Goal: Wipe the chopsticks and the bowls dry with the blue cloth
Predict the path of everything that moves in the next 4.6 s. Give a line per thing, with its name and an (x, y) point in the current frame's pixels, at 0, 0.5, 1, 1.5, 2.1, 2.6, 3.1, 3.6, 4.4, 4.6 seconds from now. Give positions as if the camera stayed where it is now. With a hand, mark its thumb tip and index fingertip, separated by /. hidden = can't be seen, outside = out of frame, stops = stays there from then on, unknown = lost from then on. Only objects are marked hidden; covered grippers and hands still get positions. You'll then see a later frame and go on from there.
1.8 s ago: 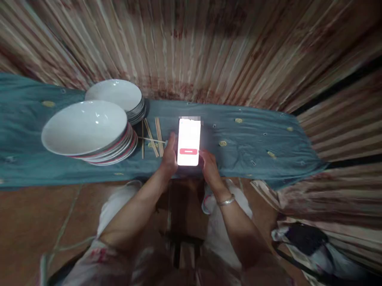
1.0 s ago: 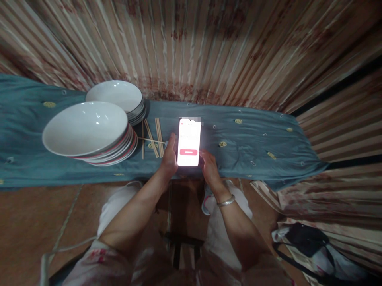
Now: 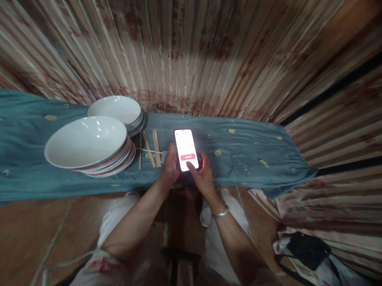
black smartphone: (186, 150) (188, 152) (205, 157) (253, 160) (280, 155) (284, 155) stops
light blue cloth: (164, 157) (164, 157) (164, 157) (164, 157) (164, 157) (164, 157) (164, 157) (164, 157) (187, 159) (190, 157)
left hand: (173, 143)/(187, 141) (177, 145)/(189, 145) (193, 153)/(197, 155) (197, 170)/(198, 165) (190, 169)/(193, 164) (182, 166)/(184, 161) (180, 166)/(183, 161) (172, 162)/(176, 156) (158, 157)/(164, 153) (163, 157)/(168, 158)
right hand: (188, 162)/(200, 150) (182, 169)/(199, 152) (203, 172)/(219, 155) (249, 168)/(265, 162) (273, 161)/(296, 160) (276, 161)/(296, 160) (275, 157)/(298, 157) (200, 148)/(200, 138) (185, 158)/(188, 162) (187, 156)/(190, 161)

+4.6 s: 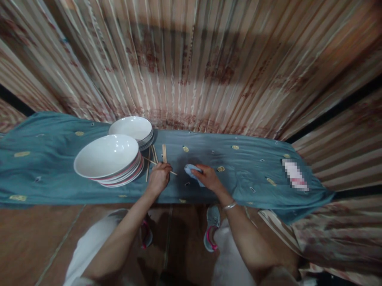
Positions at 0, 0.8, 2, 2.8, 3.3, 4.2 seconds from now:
light blue cloth: (193, 172) (190, 168) (196, 159) stops
single wooden chopstick: (162, 167) (192, 173) (195, 161) (197, 159) (195, 156) (197, 155)
left hand: (169, 171)/(174, 172) (192, 190)/(201, 187) (194, 178)/(188, 177) (194, 175)/(192, 178) (192, 175)/(187, 176) (192, 170)/(189, 175)
right hand: (192, 171)/(194, 175) (190, 162)/(185, 166) (192, 158)/(188, 161) (196, 157)/(192, 160) (191, 161)/(188, 164) (193, 160)/(190, 164)

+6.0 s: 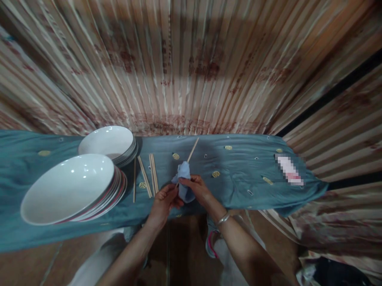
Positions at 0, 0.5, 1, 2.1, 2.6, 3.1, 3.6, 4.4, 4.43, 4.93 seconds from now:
light blue cloth: (184, 180) (200, 166) hidden (213, 161) (191, 175) (186, 179) (205, 165) (183, 183) (183, 183) (191, 175)
single wooden chopstick: (187, 163) (190, 174) (192, 169) (195, 176) (190, 169) (187, 164) (194, 176) (185, 167) (185, 167) (189, 169)
left hand: (181, 189)/(179, 190) (182, 191)/(182, 196) (183, 190)/(182, 197) (184, 192)/(183, 200) (182, 189)/(181, 196) (181, 187)/(180, 197) (188, 194)/(186, 197) (181, 188)/(180, 198) (181, 188)/(180, 198) (183, 193)/(182, 198)
right hand: (179, 179)/(178, 184) (196, 162)/(194, 164) unknown

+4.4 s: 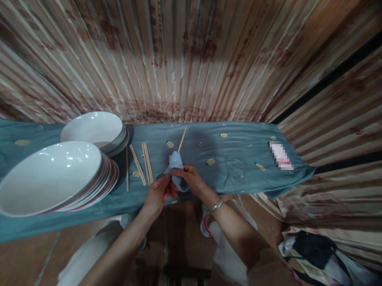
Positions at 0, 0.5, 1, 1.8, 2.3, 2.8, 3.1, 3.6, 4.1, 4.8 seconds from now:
light blue cloth: (177, 170) (185, 163) (202, 150) (186, 161) (207, 148) (176, 169) (177, 169) (201, 151) (189, 159) (176, 180)
single wooden chopstick: (178, 154) (182, 156) (189, 164) (183, 157) (190, 163) (178, 151) (179, 151) (189, 162) (185, 156) (166, 161)
left hand: (174, 175)/(174, 185) (176, 179)/(176, 185) (181, 182)/(180, 189) (177, 179)/(176, 185) (180, 181)/(180, 187) (173, 175)/(174, 185) (175, 177)/(172, 181) (180, 181)/(180, 187) (180, 179)/(180, 185) (166, 169)/(166, 169)
right hand: (171, 170)/(175, 181) (179, 160)/(177, 162) (197, 146)/(194, 147) (181, 158)/(179, 160) (203, 144)/(200, 145) (172, 168)/(170, 173) (171, 169)/(171, 173) (197, 146)/(194, 147) (183, 156)/(181, 158) (170, 183)/(173, 186)

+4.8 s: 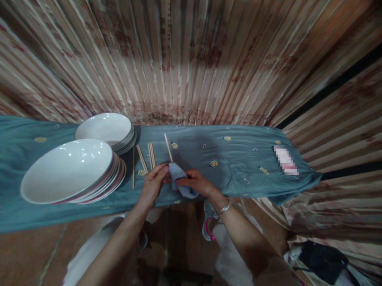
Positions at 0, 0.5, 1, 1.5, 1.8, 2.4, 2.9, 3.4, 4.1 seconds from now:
light blue cloth: (180, 179) (175, 190) (199, 177) (188, 180) (187, 176) (212, 161) (233, 161) (237, 161) (237, 157)
single wooden chopstick: (171, 160) (165, 169) (168, 168) (182, 167) (183, 164) (208, 156) (232, 157) stops
left hand: (171, 167)/(171, 168) (168, 166)/(169, 169) (171, 163)/(172, 167) (185, 163)/(183, 167) (186, 160)/(184, 164) (193, 168)/(191, 164) (197, 181)/(200, 174) (196, 181)/(199, 175) (169, 174)/(173, 171)
right hand: (175, 182)/(177, 185) (173, 197)/(177, 200) (195, 179)/(189, 173) (179, 182)/(183, 185) (179, 179)/(181, 179) (209, 162)/(210, 163) (233, 163)/(235, 163) (235, 163)/(239, 164) (233, 157)/(236, 158)

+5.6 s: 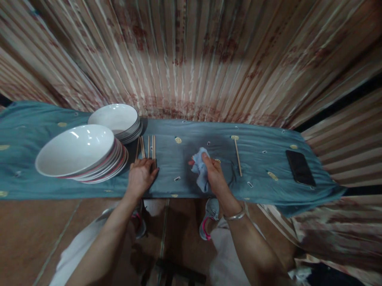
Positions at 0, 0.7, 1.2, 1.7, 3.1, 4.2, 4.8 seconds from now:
light blue cloth: (201, 168) (197, 166) (200, 159) hidden (187, 165) (200, 152) (176, 168)
pair of wooden chopsticks: (154, 154) (173, 158) (179, 156) (176, 139) (184, 144) (197, 156) (189, 152)
left hand: (157, 168)/(155, 164) (164, 172)/(166, 167) (167, 167)/(170, 166) (176, 161)/(175, 159) (181, 167)/(180, 165) (188, 174)/(187, 178) (177, 174)/(175, 172)
right hand: (202, 151)/(192, 161) (207, 147)/(193, 154) (205, 153)/(199, 146) unknown

